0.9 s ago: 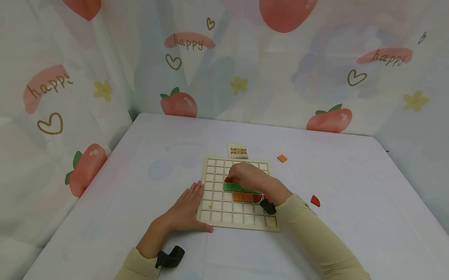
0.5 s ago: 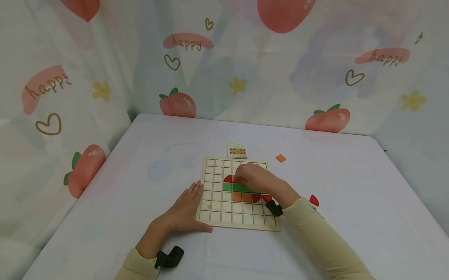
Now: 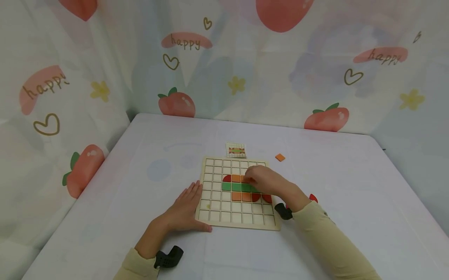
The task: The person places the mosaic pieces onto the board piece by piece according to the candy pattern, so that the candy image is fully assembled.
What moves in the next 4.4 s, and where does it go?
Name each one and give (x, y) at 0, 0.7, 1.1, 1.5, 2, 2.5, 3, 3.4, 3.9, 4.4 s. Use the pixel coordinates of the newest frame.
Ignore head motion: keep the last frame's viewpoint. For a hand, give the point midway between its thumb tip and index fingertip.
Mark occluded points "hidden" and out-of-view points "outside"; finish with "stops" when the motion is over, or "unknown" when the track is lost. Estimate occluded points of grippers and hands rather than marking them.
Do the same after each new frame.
right hand: (254, 183) (270, 185) (277, 186) (282, 187) (289, 188) (297, 190) (310, 196) (314, 201) stops

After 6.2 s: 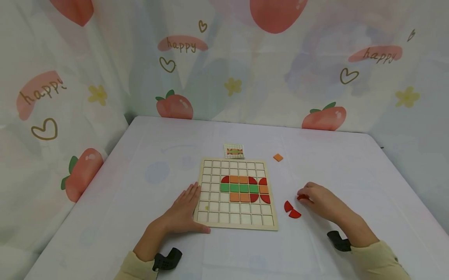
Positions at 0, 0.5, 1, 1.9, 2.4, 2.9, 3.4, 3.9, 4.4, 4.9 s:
red quarter-circle mosaic piece: (303, 197) (297, 194) (287, 191) (263, 191) (251, 191) (241, 192) (232, 194) (229, 196) stops
right hand: (305, 200) (298, 197) (289, 195) (265, 195) (255, 195) (245, 195) (237, 198) (233, 199) (235, 198) (233, 202)

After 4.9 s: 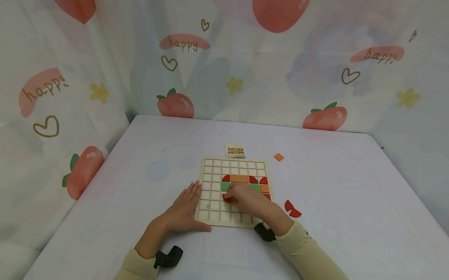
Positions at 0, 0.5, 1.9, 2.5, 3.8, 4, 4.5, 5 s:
right hand: (234, 201) (233, 202) (234, 198) (241, 195) (261, 175) (263, 173) (270, 168) (276, 163)

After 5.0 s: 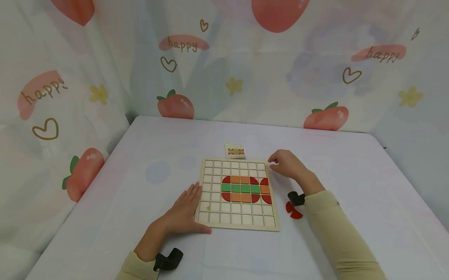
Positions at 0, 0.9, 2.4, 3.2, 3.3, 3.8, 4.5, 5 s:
orange square mosaic piece: hidden (279, 157) (267, 163) (250, 167) (248, 169) (239, 173) (225, 182) (219, 185)
right hand: (277, 164) (287, 160) (274, 164) (256, 172) (254, 173) (246, 178) (233, 185) (227, 188)

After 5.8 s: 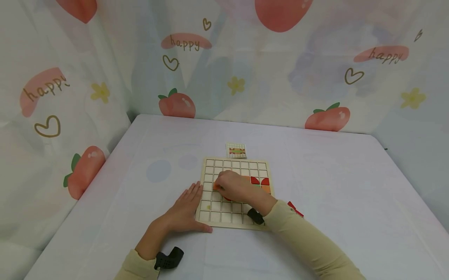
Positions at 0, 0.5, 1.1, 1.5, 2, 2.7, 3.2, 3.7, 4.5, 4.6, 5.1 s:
right hand: (226, 190) (225, 189) (234, 186) (247, 185) (260, 188) (278, 196) (288, 201) (294, 208) stops

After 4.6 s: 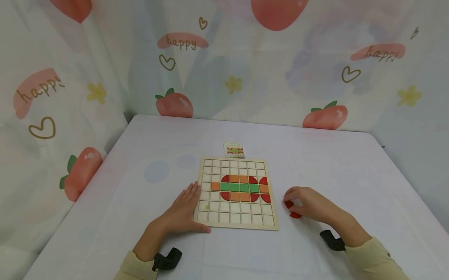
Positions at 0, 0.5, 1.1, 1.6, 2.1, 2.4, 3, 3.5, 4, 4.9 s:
red quarter-circle mosaic piece: (289, 204) (287, 201) (287, 199) (289, 204) (291, 205) (291, 206) (288, 198) (274, 189) (260, 185) (239, 181)
right hand: (293, 207) (290, 205) (289, 204) (291, 203) (294, 209) (294, 210) (290, 203) (277, 194) (262, 189) (243, 186)

